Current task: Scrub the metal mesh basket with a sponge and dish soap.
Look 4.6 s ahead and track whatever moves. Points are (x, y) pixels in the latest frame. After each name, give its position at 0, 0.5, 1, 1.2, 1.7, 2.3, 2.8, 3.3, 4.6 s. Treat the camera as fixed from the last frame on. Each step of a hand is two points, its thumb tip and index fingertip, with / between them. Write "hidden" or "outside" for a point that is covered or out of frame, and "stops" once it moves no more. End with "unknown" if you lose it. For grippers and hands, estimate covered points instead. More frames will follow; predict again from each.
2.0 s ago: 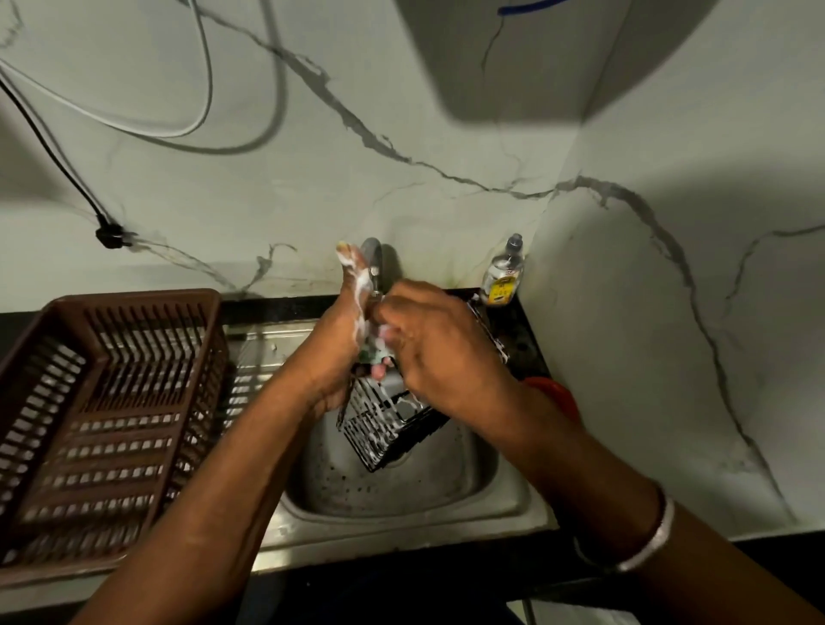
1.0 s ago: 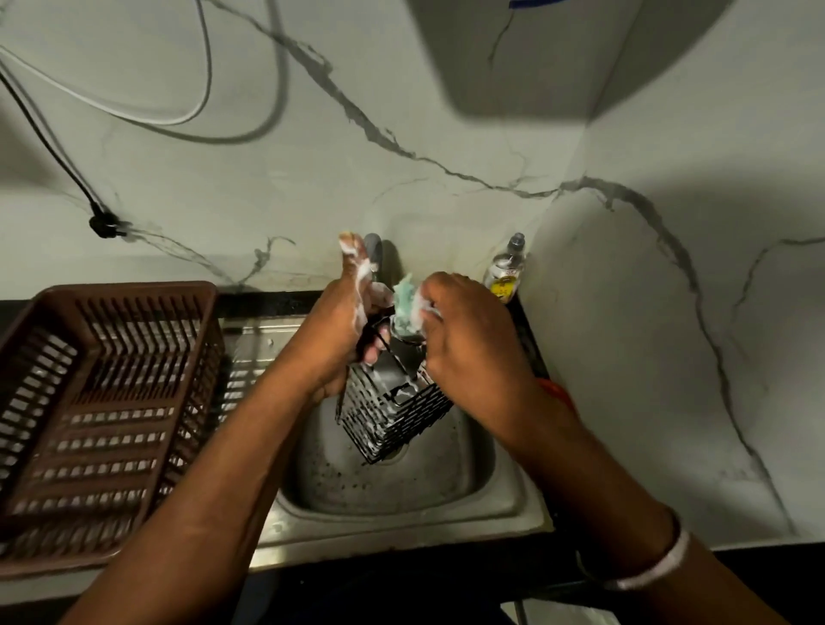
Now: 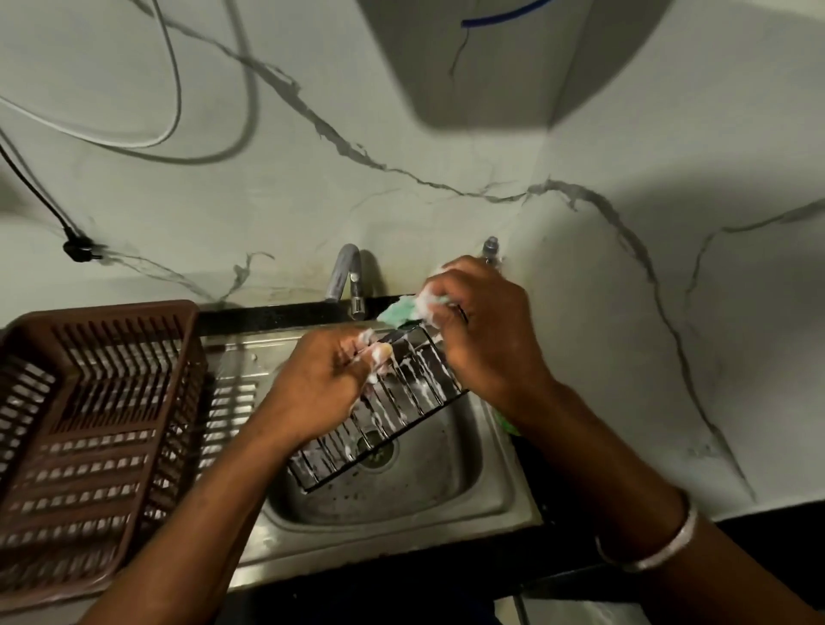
black metal wire basket: (384, 402) (390, 390) (387, 385) (385, 381) (383, 364) (375, 353) (368, 350) (376, 356) (350, 326)
green soapy sponge: (407, 309) (448, 281) (391, 261) (389, 262) (369, 279) (412, 264) (357, 304) (319, 321) (389, 314)
left hand: (382, 348)/(390, 364) (339, 334)/(351, 342) (336, 334)/(343, 333) (326, 338)/(338, 335) (317, 339)/(322, 336) (304, 338)/(303, 336) (305, 346)/(303, 331) (313, 344)/(314, 337) (286, 340)/(286, 323)
right hand: (440, 301)/(432, 304) (459, 295)/(454, 297) (420, 269)/(407, 265) (410, 284)/(397, 279) (409, 281)/(394, 278) (436, 284)/(423, 280) (397, 314)/(376, 311) (346, 312)/(328, 313) (416, 327)/(404, 333)

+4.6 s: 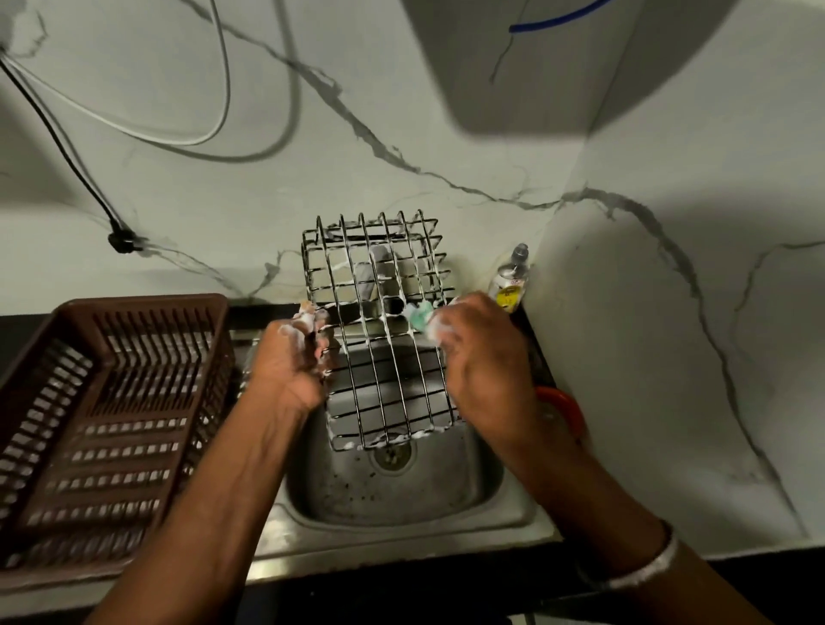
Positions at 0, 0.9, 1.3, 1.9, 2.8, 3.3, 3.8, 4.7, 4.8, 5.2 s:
black metal wire basket: (382, 329) (385, 324) (380, 320) (380, 312) (384, 319) (390, 328) (406, 341) (439, 348) (440, 349) (431, 354)
green soapy sponge: (424, 318) (381, 344) (404, 380) (447, 352) (440, 380) (470, 354) (478, 343) (394, 283) (367, 289) (377, 268)
left hand: (318, 339)/(319, 322) (327, 331)/(324, 316) (321, 330)/(323, 312) (314, 326)/(313, 313) (326, 335)/(323, 317) (319, 338)/(326, 323) (318, 316)/(356, 329) (399, 345)/(373, 308) stops
right hand: (450, 333)/(438, 338) (401, 359)/(382, 357) (430, 376)/(416, 380) (466, 366)/(451, 368) (463, 378)/(452, 386) (496, 364)/(493, 363) (482, 345)/(473, 339) (391, 292)/(388, 281) (365, 304)/(358, 301) (376, 282)/(369, 280)

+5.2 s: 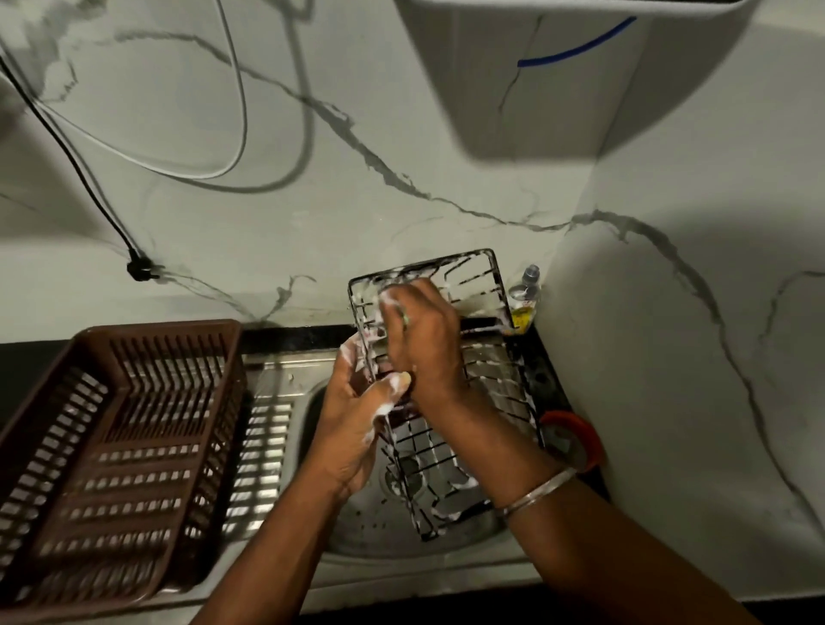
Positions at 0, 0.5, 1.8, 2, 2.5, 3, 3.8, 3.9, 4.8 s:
black metal wire basket: (445, 384) (438, 372) (419, 363) (422, 357) (416, 355) (409, 357) (412, 342) (414, 338) (403, 322)
green soapy sponge: (389, 296) (395, 295) (393, 337) (396, 338) (401, 341) (407, 344) (386, 347) (388, 344) (413, 319)
left hand: (408, 378)/(387, 337) (410, 368)/(377, 326) (388, 357)/(354, 325) (394, 353)/(359, 316) (383, 355)/(359, 323) (384, 349)/(355, 315) (371, 337)/(344, 310) (373, 337)/(345, 309) (369, 310)/(328, 294)
right hand: (389, 310)/(381, 309) (401, 312)/(402, 296) (409, 356)/(396, 341) (383, 372)/(365, 357) (378, 368)/(364, 363) (417, 356)/(410, 338) (382, 365)/(374, 357) (370, 387)/(357, 378) (422, 349)/(417, 341)

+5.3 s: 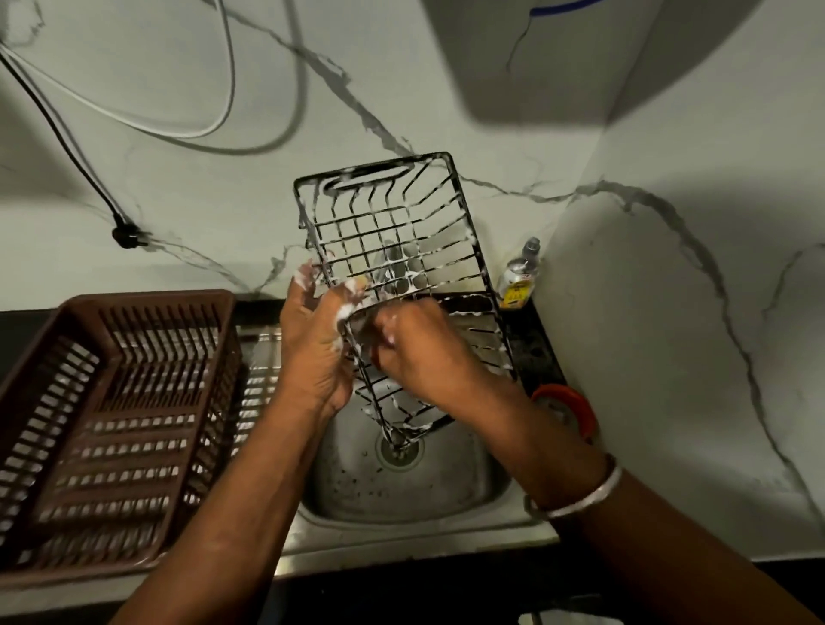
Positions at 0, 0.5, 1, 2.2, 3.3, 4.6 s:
black metal wire basket: (404, 290) (392, 280) (406, 290) (406, 278) (421, 276) (434, 273)
green soapy sponge: (394, 329) (375, 369) (426, 313) hidden (419, 407) (392, 359)
left hand: (364, 276)/(332, 261) (357, 264)/(328, 256) (375, 269)/(329, 253) (359, 269)/(326, 243) (367, 303)/(338, 254) (375, 298)/(363, 252)
right hand: (379, 346)/(374, 347) (387, 364)/(382, 354) (434, 311)/(427, 298) (366, 370)/(364, 362) (418, 394)/(414, 396) (408, 370)/(393, 354)

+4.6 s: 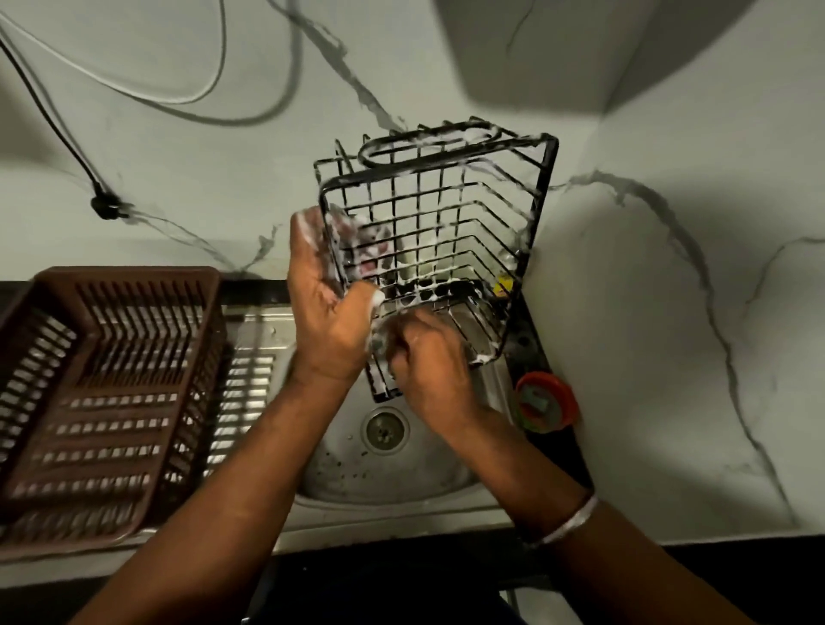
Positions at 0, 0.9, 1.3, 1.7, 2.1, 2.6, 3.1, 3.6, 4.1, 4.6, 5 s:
black metal wire basket: (428, 251) (418, 259) (417, 262) (400, 255) (417, 259) (405, 267) (417, 275) (386, 265) (394, 271) (406, 259) (400, 256)
green soapy sponge: (382, 340) (425, 331) (386, 370) (436, 347) (410, 341) (437, 301) (448, 313) (424, 309) (346, 338) (352, 342) (356, 344)
left hand: (367, 275)/(357, 227) (363, 266)/(351, 236) (362, 266)/(350, 235) (346, 255)/(329, 230) (373, 247)/(348, 219) (365, 243)/(339, 218) (444, 224)/(398, 181) (349, 288)/(278, 261) (319, 313)/(295, 261) (333, 294)/(305, 238) (324, 294)/(300, 242)
right hand: (397, 351)/(382, 335) (445, 354)/(432, 329) (412, 386)/(401, 368) (452, 361)/(446, 344) (433, 366)/(422, 339) (451, 326)/(447, 309) (465, 320)/(458, 316) (438, 322)/(436, 304) (353, 356)/(350, 338) (345, 348)/(347, 320) (373, 346)/(364, 340)

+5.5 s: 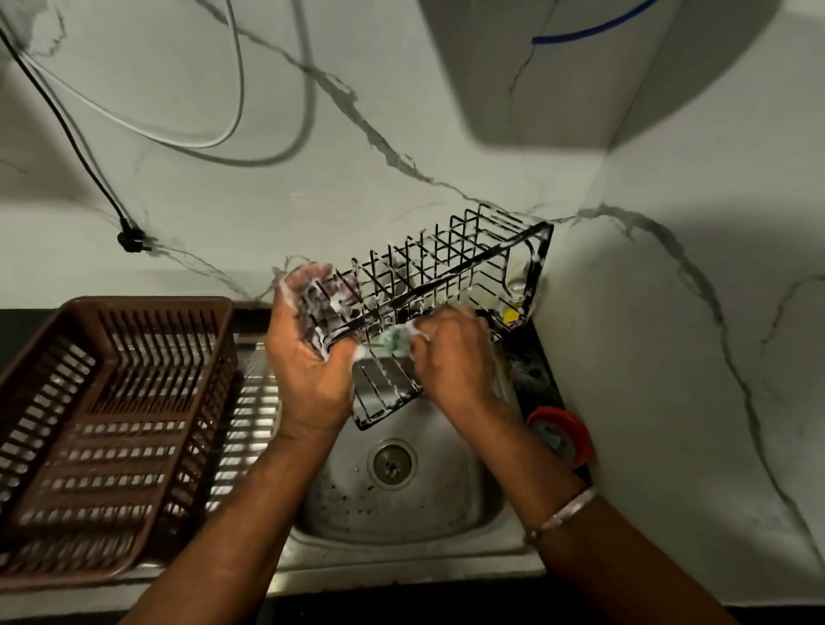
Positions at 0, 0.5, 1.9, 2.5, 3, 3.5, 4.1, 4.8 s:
black metal wire basket: (425, 303) (410, 299) (411, 314) (435, 321) (422, 316) (427, 327) (431, 298) (407, 281)
green soapy sponge: (394, 340) (409, 339) (413, 360) (452, 323) (462, 331) (450, 346) (423, 364) (381, 369)
left hand: (347, 331)/(326, 272) (336, 323)/(314, 273) (339, 322)/(322, 266) (364, 332)/(347, 267) (343, 320)/(325, 256) (378, 304)/(359, 248) (389, 253)/(335, 168) (355, 294)/(328, 267)
right hand: (408, 341)/(407, 329) (421, 341)/(416, 335) (431, 363)/(424, 352) (460, 326)/(459, 318) (473, 340)/(471, 338) (466, 355)/(458, 341) (430, 363)/(429, 358) (399, 375)/(396, 361)

